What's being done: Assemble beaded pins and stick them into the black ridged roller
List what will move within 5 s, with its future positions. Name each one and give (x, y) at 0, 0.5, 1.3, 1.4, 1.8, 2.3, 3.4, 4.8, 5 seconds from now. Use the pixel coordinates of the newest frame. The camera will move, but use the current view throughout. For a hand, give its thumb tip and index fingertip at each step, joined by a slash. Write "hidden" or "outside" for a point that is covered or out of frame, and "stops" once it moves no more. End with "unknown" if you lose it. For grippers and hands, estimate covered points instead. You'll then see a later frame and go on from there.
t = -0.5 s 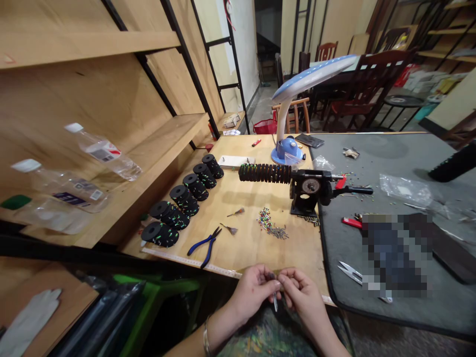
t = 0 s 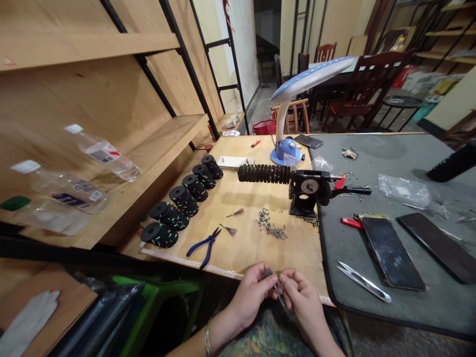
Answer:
bundle of thin metal pins: (275, 286) (275, 284) (267, 278) (267, 277) (268, 278) (271, 281) (269, 281) (256, 276) (255, 275)
left hand: (280, 275)/(274, 280) (280, 273)/(274, 279) (274, 273)/(271, 278) (273, 273)/(272, 278) (272, 274)/(273, 278) (271, 278)/(274, 283) (278, 284)/(278, 287) (275, 274)/(269, 281) (272, 277)/(269, 283)
right hand: (281, 273)/(279, 282) (280, 274)/(280, 282) (274, 276)/(276, 292) (274, 276)/(276, 291) (275, 275)/(278, 291) (276, 274)/(278, 286) (282, 273)/(283, 282) (282, 279)/(286, 291) (284, 277)/(283, 264)

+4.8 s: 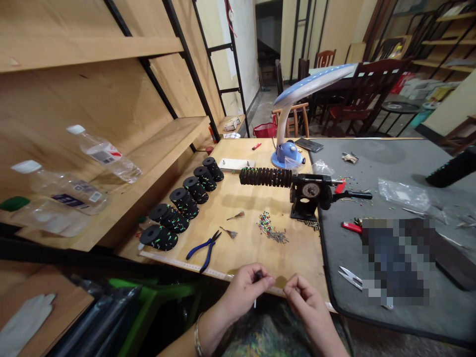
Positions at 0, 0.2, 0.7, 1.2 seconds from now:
right hand: (283, 283)/(287, 296) (286, 282)/(284, 269) (273, 283)/(269, 267) (275, 279)/(277, 288)

